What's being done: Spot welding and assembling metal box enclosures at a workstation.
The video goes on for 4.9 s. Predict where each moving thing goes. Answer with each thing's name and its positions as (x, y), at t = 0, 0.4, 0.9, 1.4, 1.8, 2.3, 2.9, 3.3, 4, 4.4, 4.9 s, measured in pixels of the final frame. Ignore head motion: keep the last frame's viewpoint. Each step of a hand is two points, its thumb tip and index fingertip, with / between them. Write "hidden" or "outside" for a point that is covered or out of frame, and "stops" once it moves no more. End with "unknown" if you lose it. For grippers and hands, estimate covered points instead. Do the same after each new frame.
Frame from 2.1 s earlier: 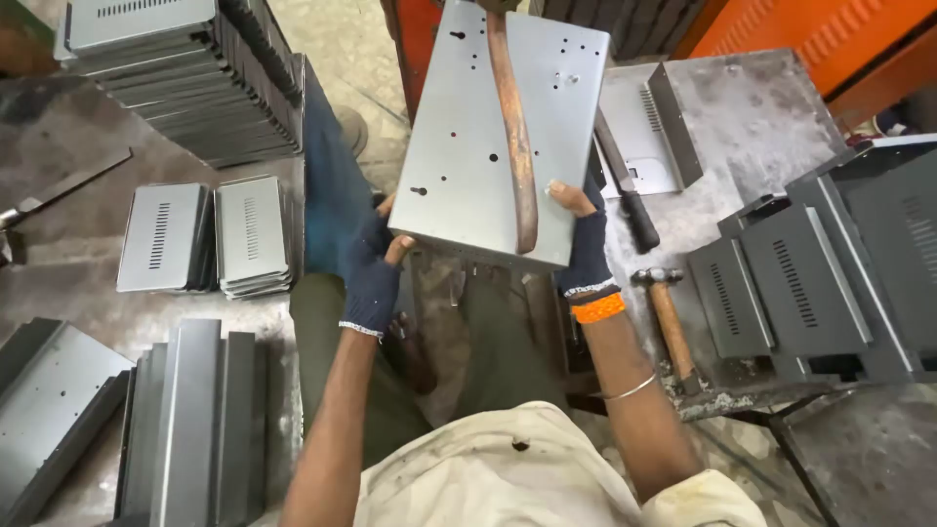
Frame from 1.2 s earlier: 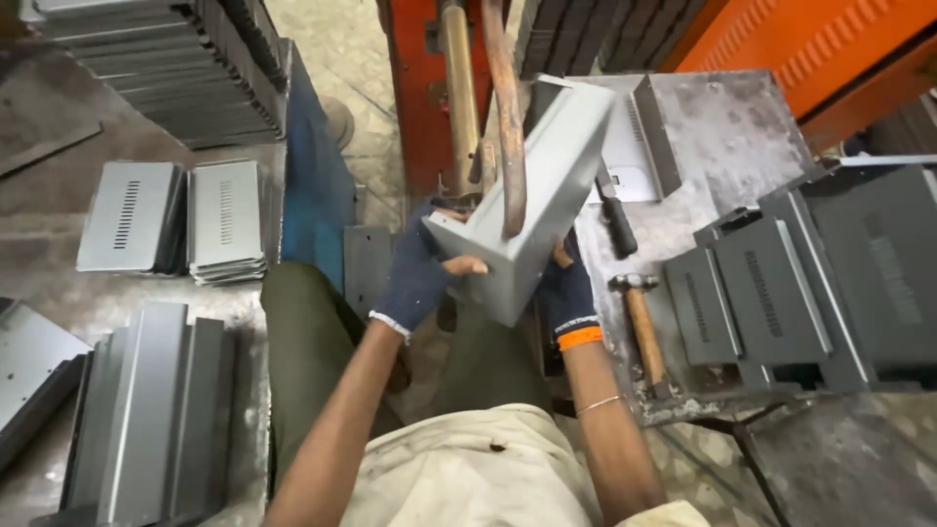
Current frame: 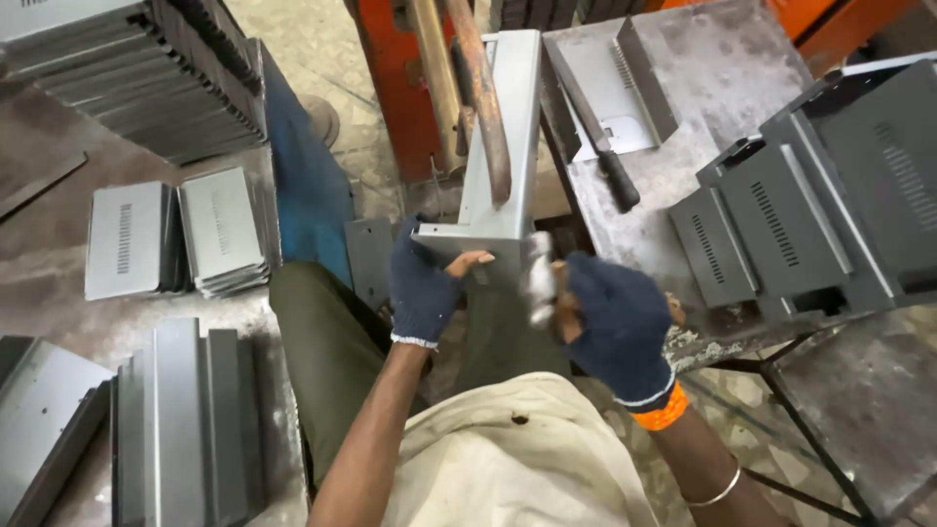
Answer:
gray sheet-metal enclosure with vented ends: (495, 161) (490, 174) (496, 171) (505, 195) (571, 161) (584, 150) (586, 147) (584, 123) (586, 131) (593, 167) (426, 246)
ball-peen hammer with wooden handle: (593, 300) (572, 297) (621, 273) (631, 270) (641, 267) stops
left hand: (482, 250)/(451, 235) (479, 249)/(451, 234) (459, 225)/(408, 185) (458, 200)/(415, 152) (480, 205)/(461, 143) (480, 208)/(455, 135) (480, 207)/(457, 144) (480, 170)/(453, 116) (409, 155)/(463, 136) (377, 182)/(435, 145) (436, 193)/(426, 219)
right hand: (566, 299)/(563, 260) (573, 267)/(560, 261) (598, 251)/(607, 236) (542, 153)/(545, 119) (515, 126)/(544, 154) (522, 118)/(554, 147) (520, 122)/(551, 144) (522, 111)/(545, 122) (520, 119)/(551, 139) (516, 152)/(557, 176) (607, 194)/(604, 180)

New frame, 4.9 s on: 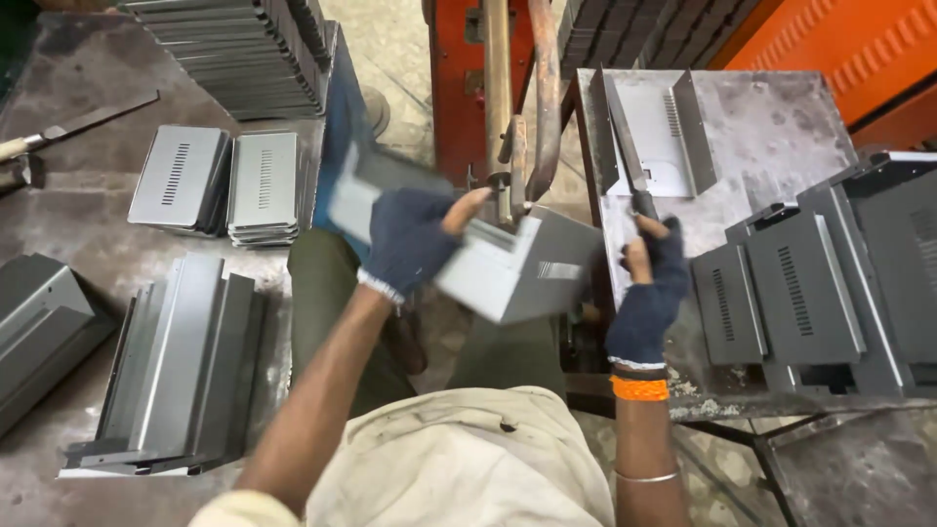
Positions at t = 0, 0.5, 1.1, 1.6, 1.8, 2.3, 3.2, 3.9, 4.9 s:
gray sheet-metal enclosure with vented ends: (461, 242) (440, 145) (444, 138) (443, 142) (447, 142) (450, 140) (472, 134) (444, 235) (470, 276)
ball-peen hammer with wooden handle: (661, 314) (661, 314) (661, 314) (661, 314) (661, 314) (661, 314) (661, 314) (661, 309) (634, 328)
left hand: (484, 195)/(467, 218) (501, 149)/(483, 149) (504, 146)/(487, 148) (506, 149)/(491, 143) (503, 156)/(492, 148) (498, 157)/(489, 152) (517, 137)/(505, 139) (504, 203)/(473, 226) (508, 228)/(489, 252)
right hand: (644, 237)/(643, 224) (530, 229)/(559, 176) (536, 223)/(567, 176) (539, 224)/(565, 174) (546, 227)/(569, 173) (540, 232)/(568, 175) (636, 178)/(584, 166) (641, 303)/(674, 297) (629, 315)/(637, 301)

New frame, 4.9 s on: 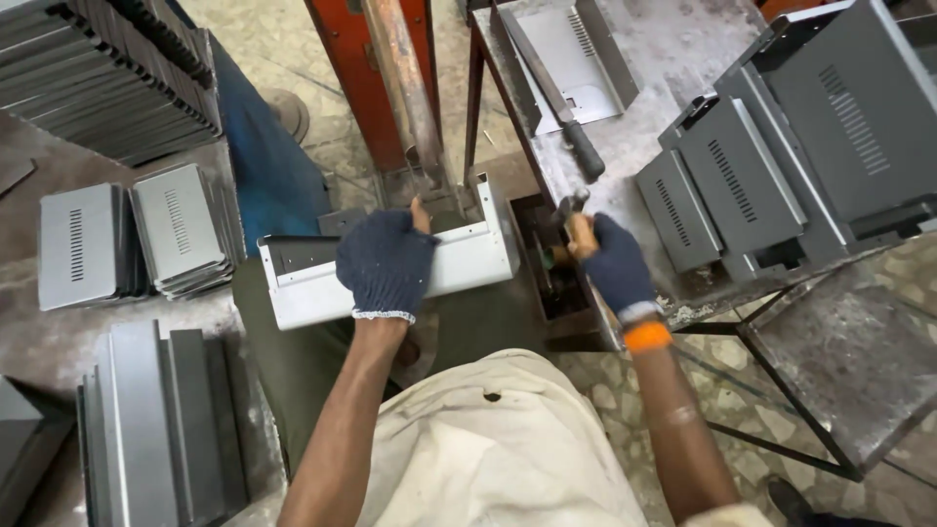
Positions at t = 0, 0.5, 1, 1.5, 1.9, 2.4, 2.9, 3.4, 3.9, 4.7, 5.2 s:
gray sheet-metal enclosure with vented ends: (388, 263) (575, 313) outside outside outside outside hidden hidden hidden hidden hidden
ball-peen hammer with wooden handle: (589, 256) (609, 237) stops
gray sheet-metal enclosure body with mounting holes: hidden hidden hidden hidden hidden hidden hidden (139, 458) (123, 208) (288, 83) (538, 79)
small vented metal end plate: (177, 220) (177, 220) (177, 220) (177, 220) (177, 220) (177, 220) (177, 220) (177, 220) (177, 220) (225, 217) (346, 270)
left hand: (419, 201)/(412, 232) (644, 278)/(603, 311) (812, 410)/(805, 373) (758, 340)/(756, 314) (739, 346)/(734, 316) (713, 351)/(705, 326) (438, 283)/(440, 271) (179, 445)/(89, 451) (108, 261)/(27, 218) (218, 241)/(231, 234) (355, 279)/(379, 268)
right hand: (574, 246)/(579, 230) (638, 199)/(640, 179) outside unknown

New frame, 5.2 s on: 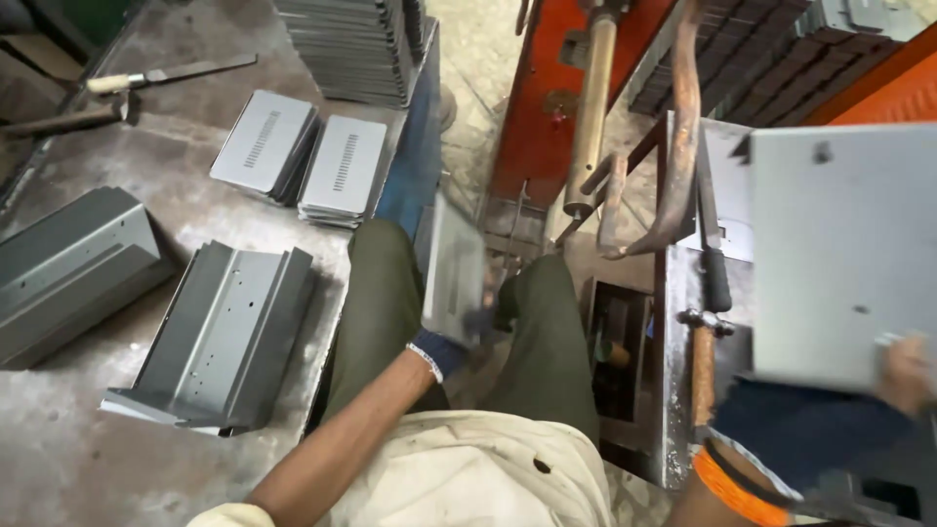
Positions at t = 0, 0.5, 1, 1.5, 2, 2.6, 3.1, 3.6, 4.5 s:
gray sheet-metal enclosure body with mounting holes: (846, 261) (762, 262) (691, 264) (687, 249) (701, 219) (728, 184) (730, 194) (709, 221) (726, 199)
small vented metal end plate: (454, 271) (496, 241) (536, 265) (543, 251) (566, 228) (589, 186) (592, 195) (617, 312) (642, 300)
left hand: (458, 283)/(483, 287) (491, 251)/(529, 253) (521, 253)/(544, 279) (536, 243)/(562, 268) (590, 327)/(548, 212) (610, 285)/(571, 176) (608, 288)/(580, 188) (562, 223)/(585, 192) (581, 219)/(605, 207)
right hand: (765, 357)/(785, 318) (720, 318)/(708, 281) (643, 328)/(634, 306) (631, 331)/(631, 309) (663, 280)/(666, 253) (684, 245)/(677, 227) (680, 249)/(677, 228) (732, 298)/(720, 277) (758, 271)/(744, 256)

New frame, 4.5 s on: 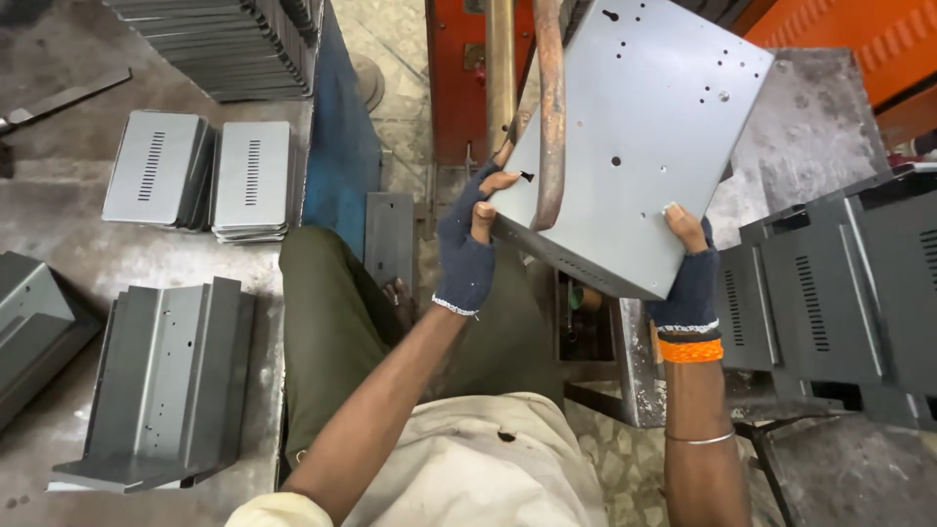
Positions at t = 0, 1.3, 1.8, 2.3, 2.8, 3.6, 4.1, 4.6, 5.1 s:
gray sheet-metal enclosure body with mounting holes: (632, 146) (632, 126) (564, 131) (524, 118) (584, 185) (642, 205) (653, 206) (655, 208) (644, 191)
small vented metal end plate: (571, 266) (604, 261) (532, 263) (479, 241) (536, 275) (507, 219) (512, 225) (520, 227) (508, 207)
left hand: (485, 200)/(512, 179) (536, 244)/(485, 165) (466, 240)/(454, 173) (413, 206)/(403, 160) (517, 233)/(462, 195) (528, 236)/(517, 154) (526, 245)/(520, 167) (530, 247)/(524, 173) (526, 219)/(518, 152)
right hand: (677, 214)/(663, 199) (695, 184)/(674, 172) (624, 178)/(600, 156) (594, 184)/(577, 170) (636, 232)/(631, 219) (591, 156)/(610, 182) (598, 161)/(618, 195) (598, 169)/(616, 201) (596, 162)/(610, 168)

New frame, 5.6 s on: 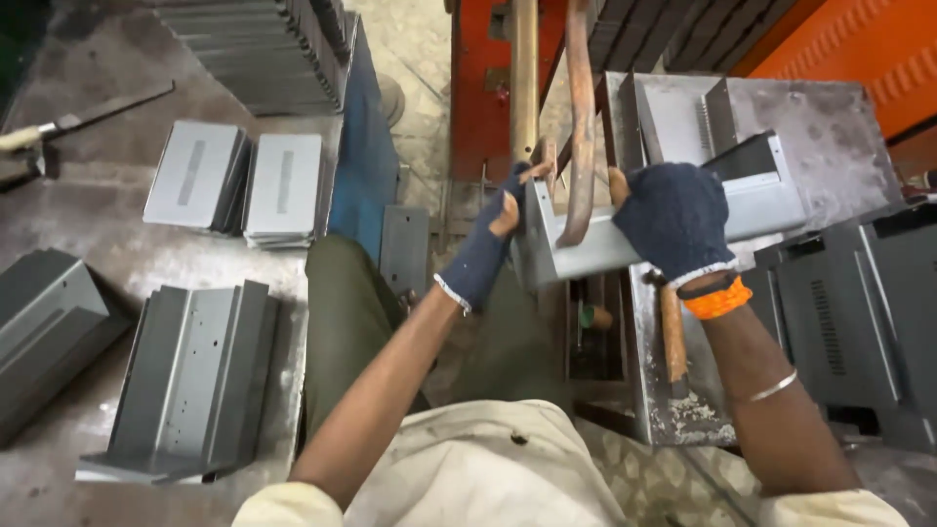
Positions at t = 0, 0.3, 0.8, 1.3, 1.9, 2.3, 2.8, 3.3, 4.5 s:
ball-peen hammer with wooden handle: (672, 334) (672, 334) (664, 389) (658, 428) (552, 468) (674, 400) (722, 343) stops
gray sheet-metal enclosure body with mounting holes: (662, 217) (645, 274) (613, 320) (610, 310) (604, 309) (600, 305) (490, 262) (455, 176) (453, 175)
small vented metal end plate: (533, 237) (514, 270) (621, 302) (620, 286) (616, 279) (613, 289) (589, 288) (583, 235) hidden
left hand: (509, 192)/(547, 163) (450, 208)/(501, 194) (519, 276)/(524, 306) (512, 275)/(524, 296) (513, 282)/(526, 298) (511, 276)/(514, 301) (506, 205)/(478, 242) (523, 167)/(496, 178) (517, 171)/(505, 167)
right hand: (618, 177)/(636, 194) (609, 228)/(625, 256) (660, 318)/(674, 305) (670, 381)/(663, 382) (527, 419)/(570, 400) (649, 368)/(667, 363) (661, 266)/(680, 239) (556, 261)/(583, 199) (568, 255)/(596, 194)

